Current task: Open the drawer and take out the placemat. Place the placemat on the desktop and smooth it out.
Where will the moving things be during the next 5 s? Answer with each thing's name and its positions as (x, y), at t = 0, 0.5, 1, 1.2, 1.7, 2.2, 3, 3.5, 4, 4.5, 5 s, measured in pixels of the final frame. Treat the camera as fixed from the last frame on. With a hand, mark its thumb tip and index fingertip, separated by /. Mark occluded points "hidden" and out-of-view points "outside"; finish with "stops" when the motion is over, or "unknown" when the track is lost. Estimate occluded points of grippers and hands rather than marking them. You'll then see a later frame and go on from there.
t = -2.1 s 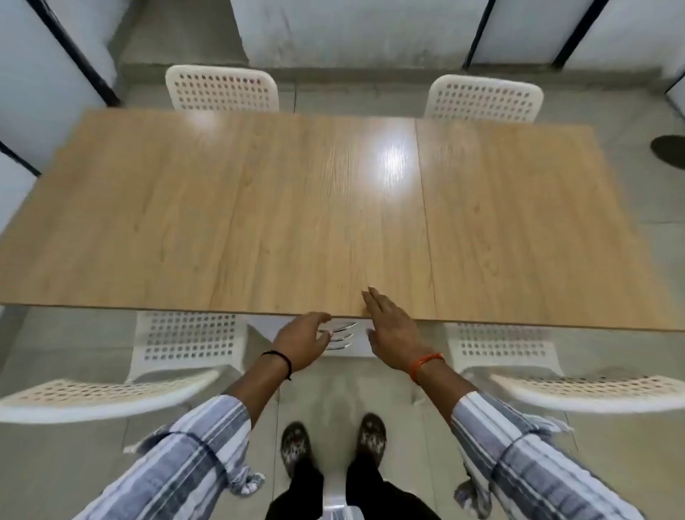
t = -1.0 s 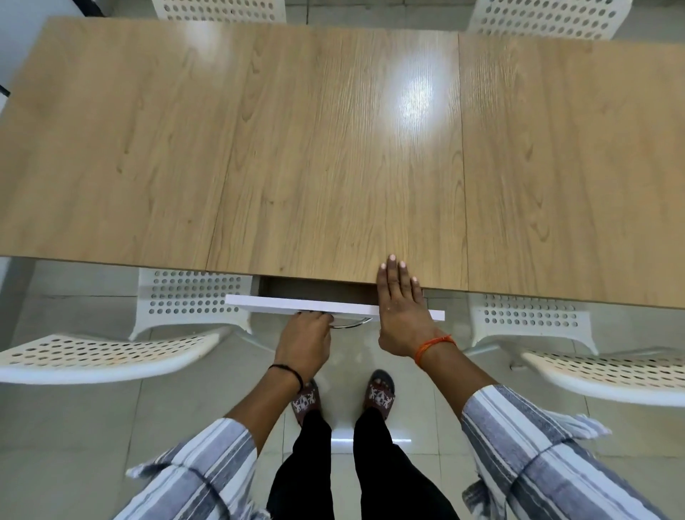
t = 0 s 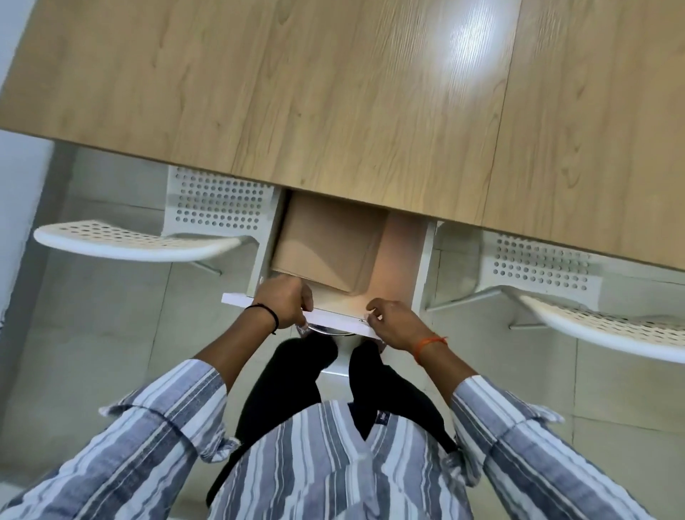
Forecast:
white drawer with metal handle: (345, 268) (340, 272) (335, 291) stops
stack of tan placemats: (327, 242) (324, 244) (330, 262) (334, 264) (333, 270) (324, 294) (333, 131) (347, 108) (348, 108) (365, 100) (349, 153)
left hand: (308, 327)/(310, 311) (304, 256)/(293, 237) (305, 265)/(287, 250) (312, 259)/(290, 253) (304, 274)/(305, 269) (271, 292)/(289, 286) (337, 168)/(333, 165) (295, 142)/(299, 161) (267, 124)/(265, 122) (270, 134)/(266, 133) (269, 136)/(272, 132)
right hand: (369, 313)/(369, 308) (365, 325)/(367, 317) (360, 324)/(371, 319) (368, 318)/(373, 319) (371, 298)/(392, 287) (376, 303)/(373, 295) (413, 191)/(448, 170) (418, 157)/(415, 164) (423, 160)/(426, 143) (430, 183)/(437, 170) (449, 158)/(445, 164)

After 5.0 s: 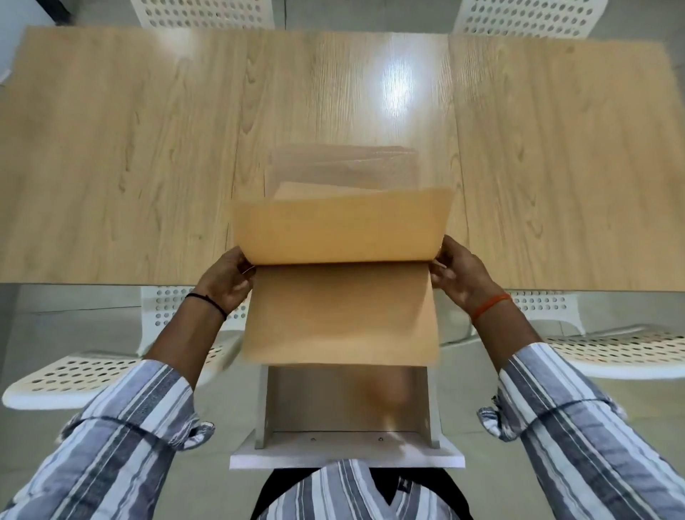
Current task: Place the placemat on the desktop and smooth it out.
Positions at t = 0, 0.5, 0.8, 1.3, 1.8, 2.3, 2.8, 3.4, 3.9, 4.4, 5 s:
stack of tan placemats: (342, 252) (352, 253) (344, 243) (346, 227) (352, 197) (360, 181) (359, 180) (348, 177) stops
tan textured placemat: hidden hidden hidden hidden hidden hidden hidden hidden (357, 184) (399, 209) (551, 262)
left hand: (258, 246)/(265, 247) (264, 257)/(273, 249) (263, 269)/(273, 242) (271, 244)/(253, 215) (280, 232)/(277, 221) (310, 226)/(285, 206) (331, 275)/(295, 220) (305, 214)/(284, 211) (299, 221)/(283, 215) (311, 239)/(311, 242) (476, 280)/(463, 264)
right hand: (434, 239)/(433, 247) (425, 262)/(423, 250) (419, 265)/(421, 245) (416, 247)/(423, 224) (399, 206)/(427, 180) (401, 267)/(419, 217) (415, 278)/(416, 224) (413, 228)/(425, 210) (431, 223)/(423, 217) (481, 239)/(481, 217) (638, 302)/(623, 277)

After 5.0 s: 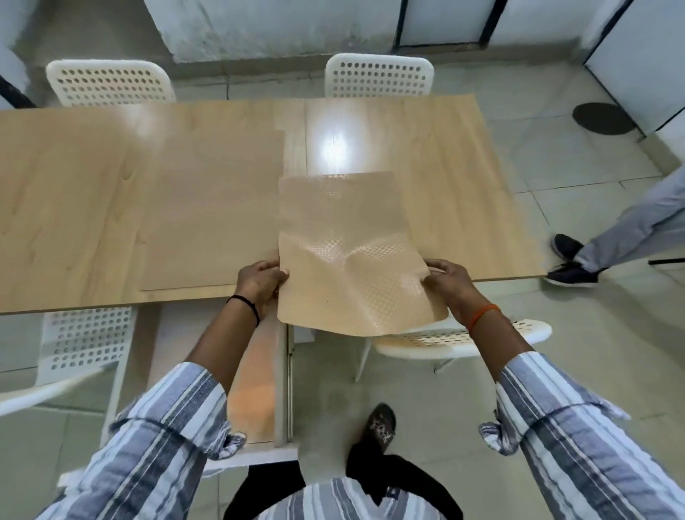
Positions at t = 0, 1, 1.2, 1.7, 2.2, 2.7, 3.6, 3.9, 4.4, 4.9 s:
tan textured placemat: (351, 255) (425, 225) (437, 223) (436, 225) (435, 224) (435, 222) (436, 221) stops
left hand: (287, 275)/(284, 264) (355, 240)/(353, 241) (332, 237)/(330, 236) (354, 255)/(338, 246) (429, 282)/(424, 240) (437, 277)/(424, 239) (434, 272)/(424, 238) (421, 209)/(406, 188) (405, 205)/(398, 183) (405, 204)/(399, 182)
right hand: (426, 282)/(420, 264) (503, 265)/(509, 252) (516, 256)/(532, 234) (513, 249)/(519, 217) (477, 281)/(472, 241) (475, 275)/(472, 235) (478, 271)/(478, 234) (463, 226)/(469, 198) (425, 198)/(425, 179) (445, 192)/(454, 171)

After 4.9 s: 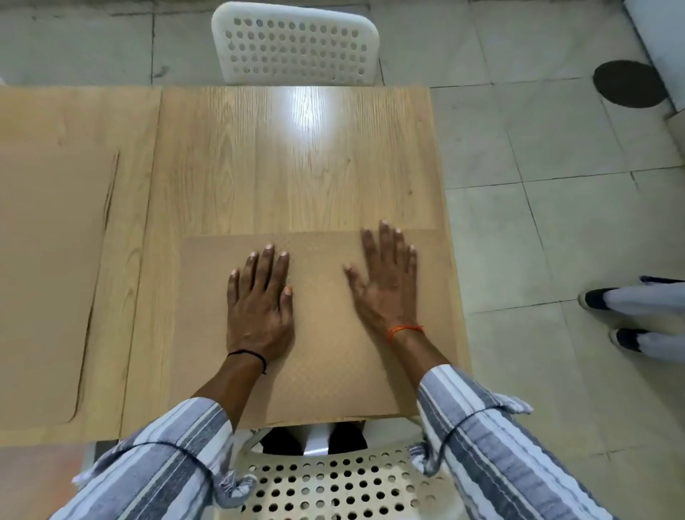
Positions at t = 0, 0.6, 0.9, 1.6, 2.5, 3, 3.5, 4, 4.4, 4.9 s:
left hand: (284, 290)/(279, 253) (289, 292)/(281, 255) (288, 293)/(281, 255) (288, 293)/(280, 255) (236, 267)/(219, 232) (283, 355)/(265, 313) (274, 359)/(263, 321) (268, 358)/(265, 321) (271, 361)/(268, 323) (271, 376)/(271, 346)
right hand: (352, 266)/(370, 230) (315, 356)/(330, 312) (411, 342)/(440, 308) (393, 319)/(420, 283) (321, 293)/(332, 256) (319, 294)/(332, 257) (323, 380)/(340, 338) (296, 412)/(319, 364) (412, 385)/(431, 349) (360, 377)/(371, 338)

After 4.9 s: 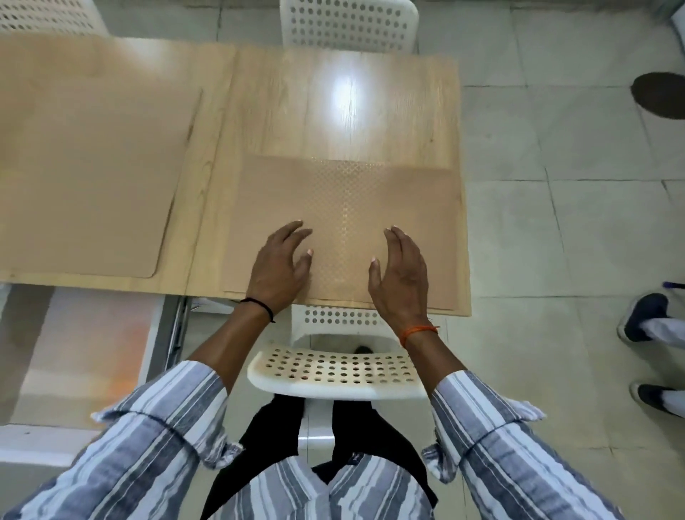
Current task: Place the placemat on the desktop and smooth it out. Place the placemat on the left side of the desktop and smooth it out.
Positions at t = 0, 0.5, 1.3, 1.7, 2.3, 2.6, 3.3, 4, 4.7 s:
tan textured placemat: hidden hidden hidden (73, 177) (73, 177) (77, 178) (45, 179) outside outside
left hand: (307, 251)/(309, 232) (158, 274)/(173, 272) outside outside outside outside/(4, 205) outside outside outside
right hand: (376, 262)/(388, 235) (221, 277)/(214, 268) (100, 253)/(135, 223) (115, 232)/(153, 213) (121, 216)/(154, 202) (135, 221)/(149, 204) (98, 226)/(102, 192) (10, 253)/outside outside

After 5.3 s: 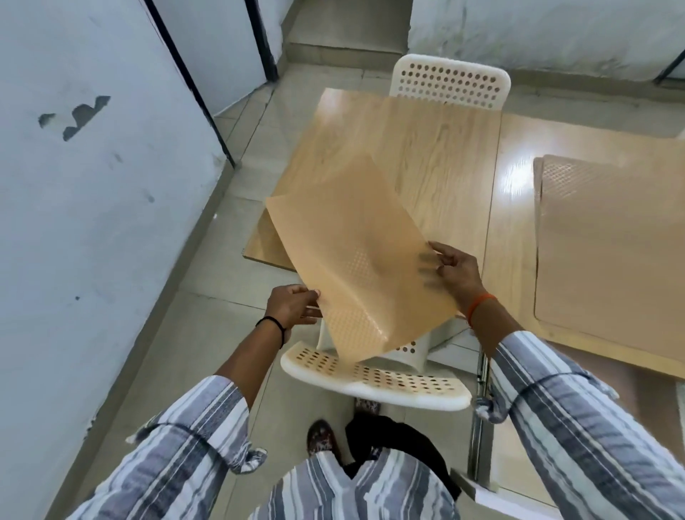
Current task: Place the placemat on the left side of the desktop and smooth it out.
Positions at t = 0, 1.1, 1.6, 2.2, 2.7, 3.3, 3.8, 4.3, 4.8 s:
tan textured placemat: (359, 257) (374, 237) (369, 237) (361, 231) stops
left hand: (318, 294)/(317, 295) (362, 301)/(366, 308) (354, 291)/(360, 260) (345, 283)/(352, 251) (344, 275)/(348, 250) (337, 244)/(343, 243) (337, 194)/(340, 174) stops
right hand: (443, 278)/(429, 248) (395, 316)/(395, 283) (424, 308)/(410, 272) (390, 290)/(386, 262) (386, 284)/(380, 258) (391, 254)/(389, 256) (358, 203)/(363, 187) (353, 190)/(370, 172) (409, 198)/(442, 192)

